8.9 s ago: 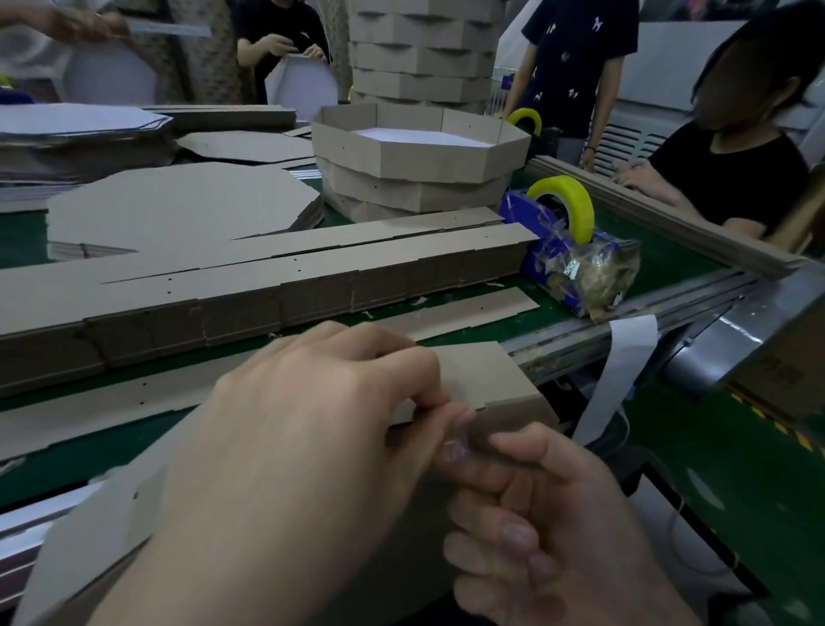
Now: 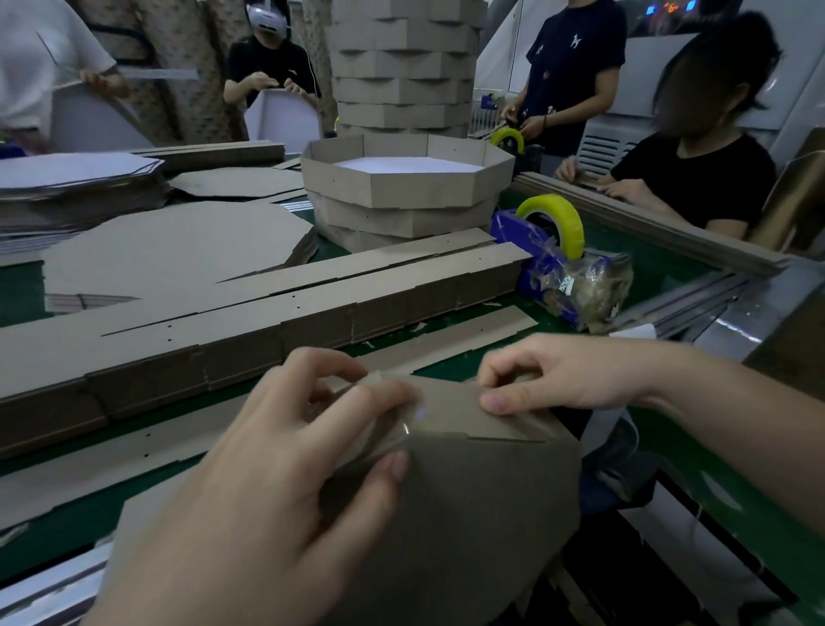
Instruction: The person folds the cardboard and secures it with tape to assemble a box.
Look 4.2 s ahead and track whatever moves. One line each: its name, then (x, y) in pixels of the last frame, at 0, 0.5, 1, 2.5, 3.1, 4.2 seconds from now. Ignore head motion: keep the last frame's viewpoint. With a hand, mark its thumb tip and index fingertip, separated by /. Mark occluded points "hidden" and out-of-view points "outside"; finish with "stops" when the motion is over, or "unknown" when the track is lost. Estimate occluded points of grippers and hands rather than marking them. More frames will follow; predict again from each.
polygonal brown cardboard box: (432, 510) (427, 515) (422, 521) (440, 528) (443, 513) (445, 518)

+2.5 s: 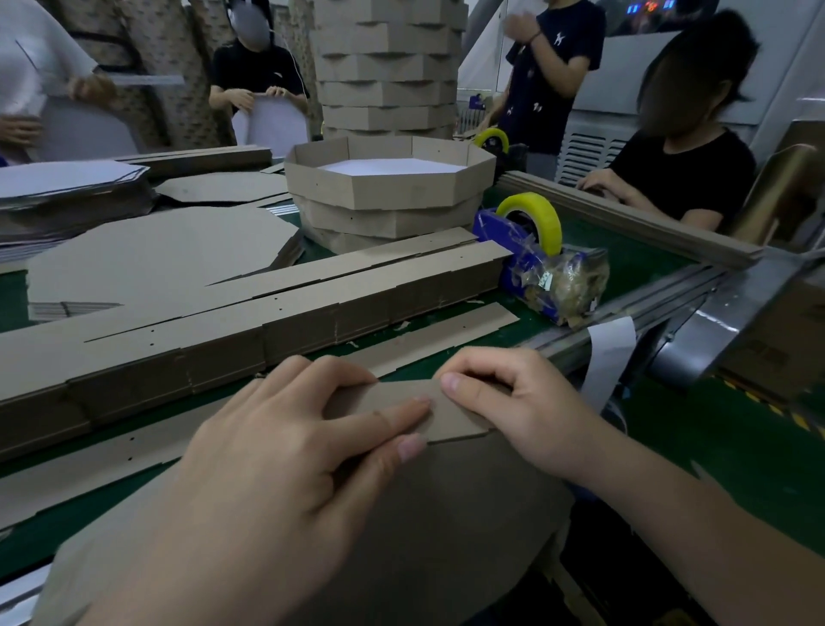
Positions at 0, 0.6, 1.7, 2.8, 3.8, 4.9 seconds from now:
polygonal brown cardboard box: (412, 516) (414, 501) (415, 505) (448, 471) (413, 505) (431, 529)
left hand: (418, 434)/(437, 411) (416, 436)/(447, 404) (431, 427)/(449, 409) (440, 424)/(462, 398) (429, 447)/(429, 429) (465, 426)/(429, 446)
right hand: (438, 381)/(429, 400) (421, 375)/(434, 399) (546, 234)/(538, 249) (616, 270)/(630, 280) (409, 482)/(439, 465) (468, 482)/(429, 512)

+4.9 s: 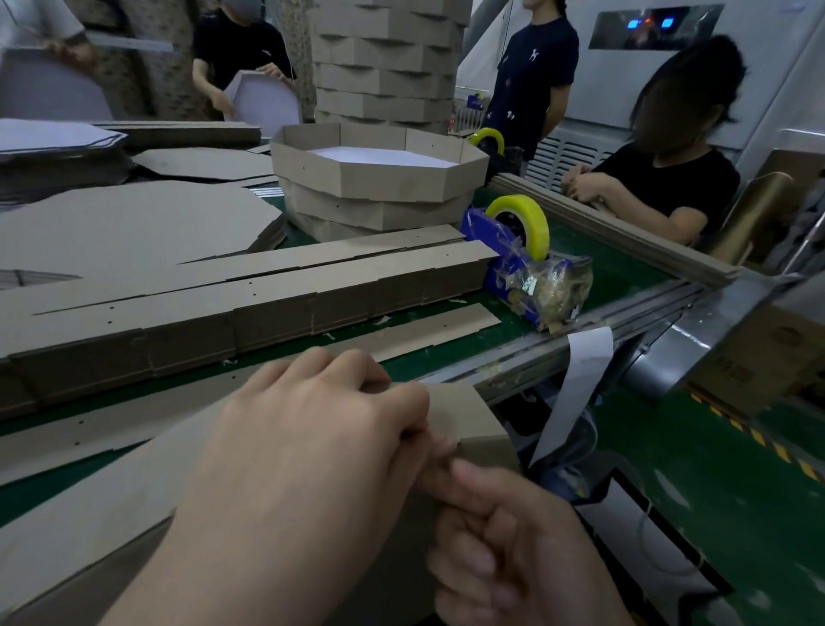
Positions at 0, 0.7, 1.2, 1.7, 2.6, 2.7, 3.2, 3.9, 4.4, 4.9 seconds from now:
polygonal brown cardboard box: (393, 536) (402, 541) (446, 550) (372, 543) (396, 529) (397, 521) (366, 547) (379, 532) (387, 523) (380, 542)
left hand: (437, 430)/(398, 448) (439, 506)/(392, 444) (521, 564)/(496, 454) outside/(381, 467) (409, 465)/(426, 439) (410, 455)/(429, 435) (406, 444)/(423, 419) (409, 442)/(423, 413) (412, 442)/(428, 411) (418, 443)/(427, 424)
right hand: (435, 488)/(393, 517) (489, 397)/(437, 418) (557, 397)/(531, 419) (480, 410)/(470, 423) (449, 420)/(444, 407) (450, 414)/(443, 406) (590, 220)/(585, 228) (587, 237)/(593, 241) (590, 285)/(596, 295) (589, 282)/(587, 288)

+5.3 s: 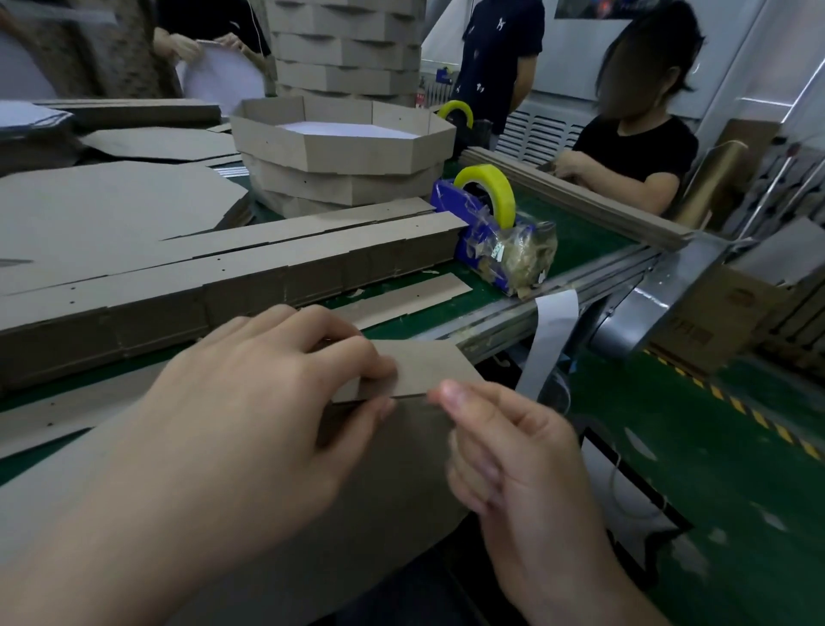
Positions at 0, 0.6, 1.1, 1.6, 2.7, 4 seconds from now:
polygonal brown cardboard box: (355, 497) (358, 498) (372, 496) (367, 491) (368, 488) (359, 466)
left hand: (388, 399)/(386, 391) (385, 409)/(381, 375) (437, 364)/(388, 407) (421, 402)/(380, 414) (394, 448)/(409, 362) (388, 395)/(400, 372)
right hand: (424, 408)/(416, 420) (421, 410)/(412, 437) (466, 444)/(385, 431) (524, 420)/(504, 402) (485, 352)/(453, 340) (546, 198)/(540, 209)

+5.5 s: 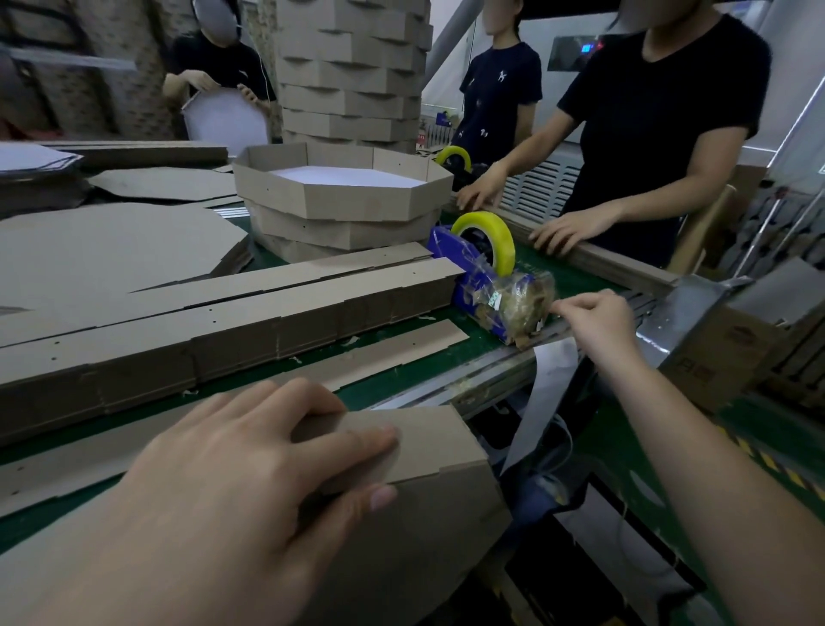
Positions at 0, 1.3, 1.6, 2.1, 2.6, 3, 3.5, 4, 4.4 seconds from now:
polygonal brown cardboard box: (374, 542) (327, 574) (331, 572) (382, 524) (383, 544) (387, 538) (381, 541) (381, 536) (373, 547)
left hand: (389, 484)/(397, 441) (366, 486)/(360, 458) (365, 486)/(392, 455) (410, 446)/(359, 471) (374, 539)/(361, 468) (371, 539)/(358, 467) (375, 539)/(362, 466) (375, 530)/(361, 462) (361, 515)/(383, 449)
right hand: (552, 302)/(549, 309) (393, 491)/(369, 519) (390, 516)/(365, 538) (358, 565)/(340, 594) (546, 256)/(537, 257) (530, 267)/(529, 270) (532, 259)/(534, 258) (565, 291)/(584, 297) (570, 308)/(569, 321)

